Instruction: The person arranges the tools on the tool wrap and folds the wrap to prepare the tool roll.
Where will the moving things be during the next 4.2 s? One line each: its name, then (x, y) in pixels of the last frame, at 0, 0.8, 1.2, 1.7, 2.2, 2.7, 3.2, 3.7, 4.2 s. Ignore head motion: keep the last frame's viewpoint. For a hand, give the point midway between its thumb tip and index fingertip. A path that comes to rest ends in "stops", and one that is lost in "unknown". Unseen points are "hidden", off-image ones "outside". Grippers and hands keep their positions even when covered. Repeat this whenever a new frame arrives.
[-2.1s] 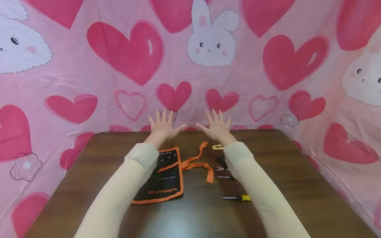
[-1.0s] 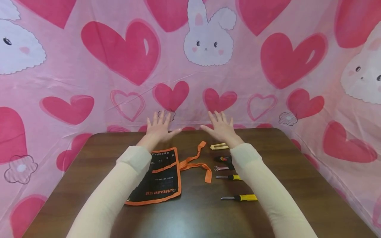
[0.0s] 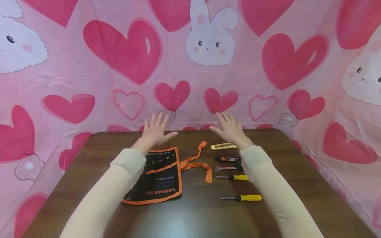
left hand: (172, 123) (161, 133) unknown
right hand: (214, 120) (225, 127) (227, 130) (230, 137) (231, 142) (230, 144) stops

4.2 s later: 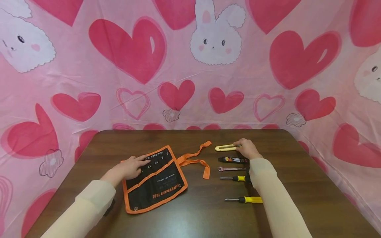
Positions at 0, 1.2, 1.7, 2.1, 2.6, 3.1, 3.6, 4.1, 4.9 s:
black and orange tool wrap: (154, 179) (159, 176) (161, 176) (163, 175) (164, 176) stops
pale yellow utility knife: (230, 147) (229, 147) (230, 147) (229, 147) (229, 147) (229, 147) (229, 147) (229, 147) (219, 144)
left hand: (144, 168) (147, 175) (150, 177) (151, 174) unknown
right hand: (236, 147) (236, 147) (236, 147) (236, 148) (236, 147) (236, 147) (236, 148) (236, 149) (226, 146)

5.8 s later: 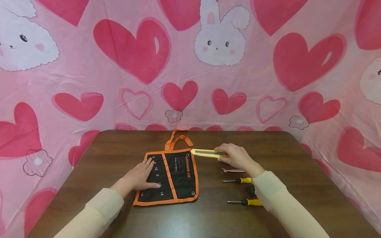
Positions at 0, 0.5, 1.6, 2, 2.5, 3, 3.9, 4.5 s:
pale yellow utility knife: (207, 153) (201, 165) (194, 186) (193, 189) (188, 191) (182, 192) (185, 191) (182, 192)
right hand: (216, 157) (209, 169) (204, 190) (199, 193) (191, 195) (183, 196) (189, 195) (183, 195)

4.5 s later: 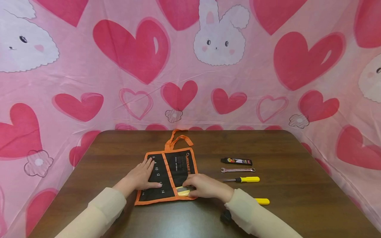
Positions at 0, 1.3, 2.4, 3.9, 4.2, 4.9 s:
right hand: (184, 195) (182, 189) (207, 159) (240, 154) (241, 156) (243, 162)

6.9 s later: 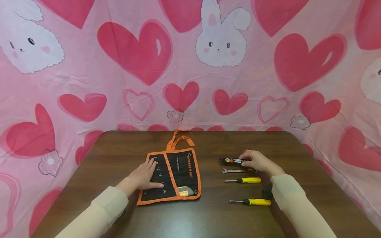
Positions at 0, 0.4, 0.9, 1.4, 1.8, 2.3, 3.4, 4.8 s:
black blade case with label: (235, 161) (228, 160) (222, 161) (217, 162) (214, 163) (207, 166) (192, 175) (189, 178)
right hand: (241, 163) (236, 162) (229, 162) (224, 164) (220, 165) (213, 168) (198, 177) (193, 182)

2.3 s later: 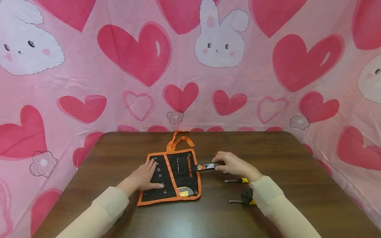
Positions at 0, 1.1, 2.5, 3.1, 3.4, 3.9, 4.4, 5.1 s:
black blade case with label: (207, 167) (192, 176) (189, 179) (187, 181) (187, 181) (185, 180) (181, 181) (180, 182)
right hand: (213, 169) (197, 178) (193, 182) (192, 184) (192, 183) (190, 182) (185, 184) (182, 185)

